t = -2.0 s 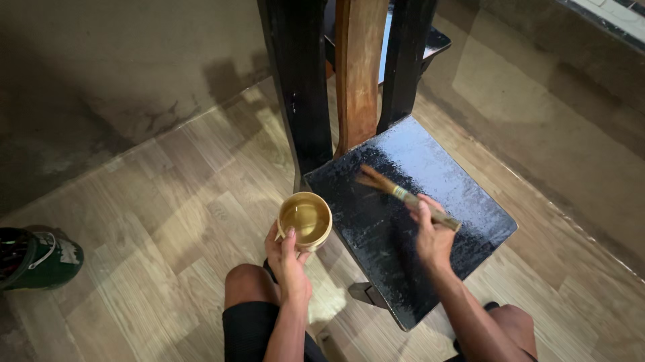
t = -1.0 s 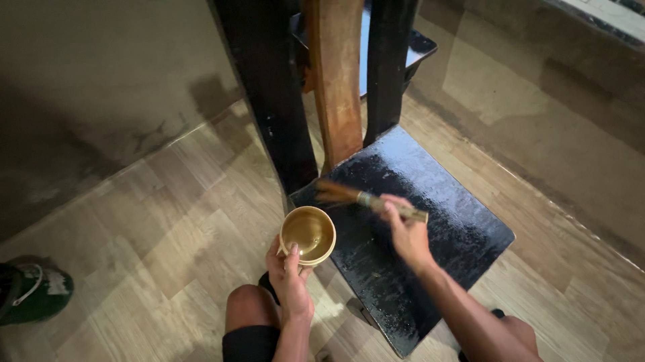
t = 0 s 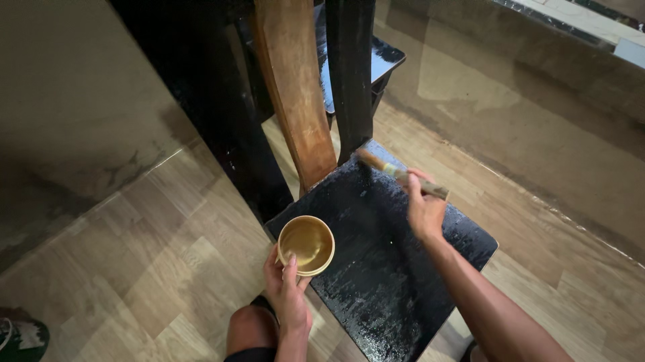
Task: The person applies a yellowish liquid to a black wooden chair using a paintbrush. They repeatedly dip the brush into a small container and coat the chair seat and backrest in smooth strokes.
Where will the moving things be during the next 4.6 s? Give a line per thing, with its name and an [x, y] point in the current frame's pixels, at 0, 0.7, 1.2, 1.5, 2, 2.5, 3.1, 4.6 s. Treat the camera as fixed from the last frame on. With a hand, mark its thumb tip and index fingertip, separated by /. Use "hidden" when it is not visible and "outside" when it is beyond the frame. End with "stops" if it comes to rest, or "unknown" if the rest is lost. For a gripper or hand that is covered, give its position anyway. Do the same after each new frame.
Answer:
small round yellowish container: [305, 245] [316, 240] [312, 244] [316, 249] [327, 256] [342, 259] [348, 258] [341, 253]
wooden-handled paintbrush: [401, 176] [396, 169] [431, 191] [400, 208] [488, 253] [423, 209] [434, 224] [383, 197]
left hand: [290, 257]/[280, 246] [300, 251]/[289, 240] [297, 255]/[285, 243] [302, 260]/[288, 248] [313, 269]/[301, 253] [326, 270]/[316, 255] [331, 269]/[320, 252] [327, 266]/[315, 249]
right hand: [413, 179]/[410, 173] [405, 173]/[402, 167] [441, 194]/[439, 188] [413, 219]/[411, 210] [499, 263]/[496, 255] [427, 222]/[426, 209] [436, 241]/[441, 229] [387, 212]/[389, 198]

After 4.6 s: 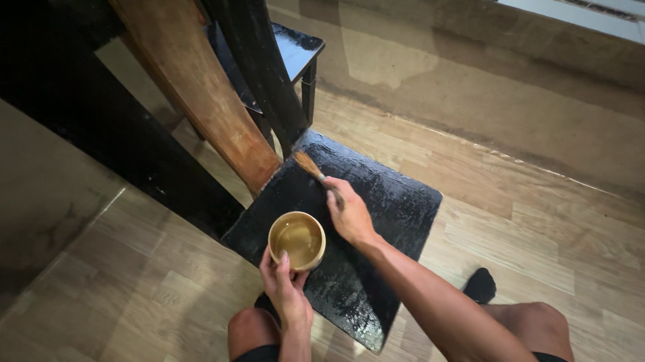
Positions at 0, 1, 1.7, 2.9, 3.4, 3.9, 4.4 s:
small round yellowish container: [296, 241] [308, 239] [282, 239] [284, 247] [275, 242] [272, 244] [285, 249]
wooden-handled paintbrush: [321, 178] [451, 244] [303, 187] [451, 264] [329, 205] [318, 200] [417, 254]
left hand: [283, 257]/[271, 245] [292, 254]/[285, 240] [265, 254]/[256, 244] [268, 264]/[259, 250] [260, 261]/[252, 249] [256, 261]/[249, 248] [269, 265]/[261, 250]
right hand: [328, 192]/[327, 178] [458, 256]/[458, 243] [307, 197]/[307, 183] [460, 276]/[459, 261] [337, 215]/[335, 203] [328, 208]/[328, 201] [426, 267]/[423, 256]

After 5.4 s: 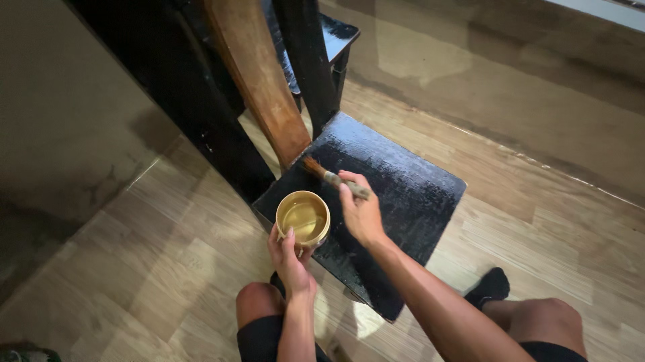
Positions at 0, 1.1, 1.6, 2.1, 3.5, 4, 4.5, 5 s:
small round yellowish container: [302, 219] [320, 219] [312, 220] [277, 220] [298, 220] [276, 221] [284, 223] [302, 223]
wooden-handled paintbrush: [336, 180] [448, 239] [431, 224] [320, 190] [444, 234] [309, 192] [354, 209] [433, 252]
left hand: [289, 232]/[280, 222] [307, 232]/[296, 220] [296, 230]/[284, 217] [261, 233]/[252, 223] [283, 230]/[274, 216] [260, 236]/[253, 225] [268, 236]/[261, 226] [285, 232]/[277, 219]
right hand: [342, 185]/[340, 174] [458, 250]/[455, 240] [438, 237]/[435, 223] [325, 203]/[325, 189] [452, 251]/[449, 234] [314, 206]/[313, 192] [362, 231]/[360, 218] [442, 275]/[442, 257]

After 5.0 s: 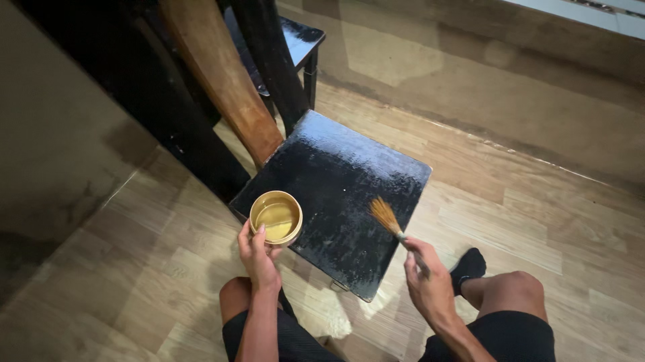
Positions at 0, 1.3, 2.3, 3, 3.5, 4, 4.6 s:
small round yellowish container: [276, 218] [248, 223] [272, 224] [243, 227] [255, 228] [257, 229] [237, 235]
wooden-handled paintbrush: [400, 236] [294, 200] [383, 219] [270, 199] [364, 231] [388, 240] [267, 204]
left hand: [260, 227]/[252, 217] [231, 238]/[226, 229] [253, 233]/[248, 222] [228, 242]/[218, 233] [239, 241]/[229, 231] [240, 241]/[231, 231] [219, 250]/[213, 241]
right hand: [409, 256]/[408, 240] [302, 221]/[299, 205] [392, 236]/[389, 222] [278, 218]/[274, 205] [375, 250]/[373, 238] [395, 251]/[390, 240] [275, 215]/[273, 204]

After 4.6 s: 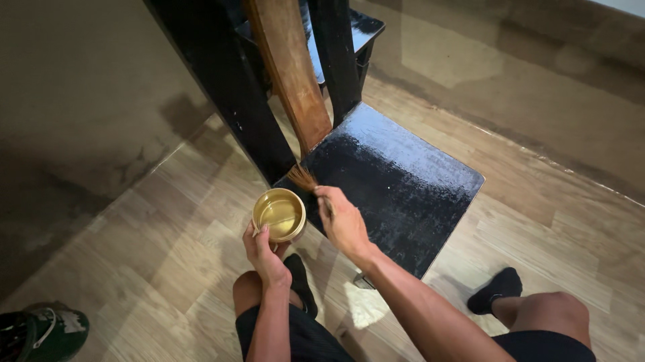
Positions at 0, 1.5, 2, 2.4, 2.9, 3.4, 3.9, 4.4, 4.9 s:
small round yellowish container: [279, 215] [322, 215] [317, 216] [298, 213] [283, 216] [281, 215] [280, 216] [301, 217] [294, 220]
wooden-handled paintbrush: [313, 189] [383, 238] [356, 224] [385, 214] [339, 215] [354, 208] [348, 209] [439, 262] [372, 204]
left hand: [262, 228]/[256, 218] [306, 222]/[296, 207] [300, 223]/[292, 209] [282, 222]/[275, 212] [265, 229]/[260, 221] [265, 227]/[258, 219] [264, 229]/[256, 220] [285, 227]/[276, 215] [277, 230]/[269, 219]
right hand: [320, 201]/[320, 190] [398, 248]/[388, 235] [369, 230]/[362, 218] [406, 217]/[398, 208] [348, 229]/[343, 221] [361, 222]/[358, 213] [355, 225]/[356, 216] [448, 275]/[446, 268] [382, 216]/[380, 202]

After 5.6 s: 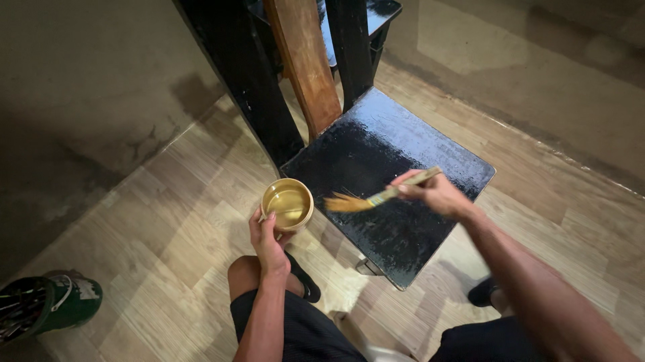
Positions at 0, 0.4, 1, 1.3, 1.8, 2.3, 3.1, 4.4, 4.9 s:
small round yellowish container: [287, 204] [292, 208] [281, 209] [280, 207] [273, 210] [274, 209] [292, 211] [317, 207] [324, 205]
wooden-handled paintbrush: [383, 196] [398, 173] [357, 169] [389, 196] [368, 153] [343, 173] [424, 231] [477, 238] [471, 225]
left hand: [270, 215]/[264, 204] [273, 217]/[267, 206] [265, 220]/[258, 211] [264, 219]/[257, 211] [258, 221]/[250, 212] [258, 222]/[251, 212] [274, 222]/[266, 210] [300, 215]/[293, 202] [306, 212]/[301, 199]
right hand: [400, 189]/[394, 188] [421, 164]/[413, 163] [373, 156]/[369, 155] [403, 176]/[398, 177] [390, 140]/[385, 137] [355, 162]/[352, 161] [440, 215]/[433, 214] [504, 241]/[500, 236] [496, 229]/[494, 224]

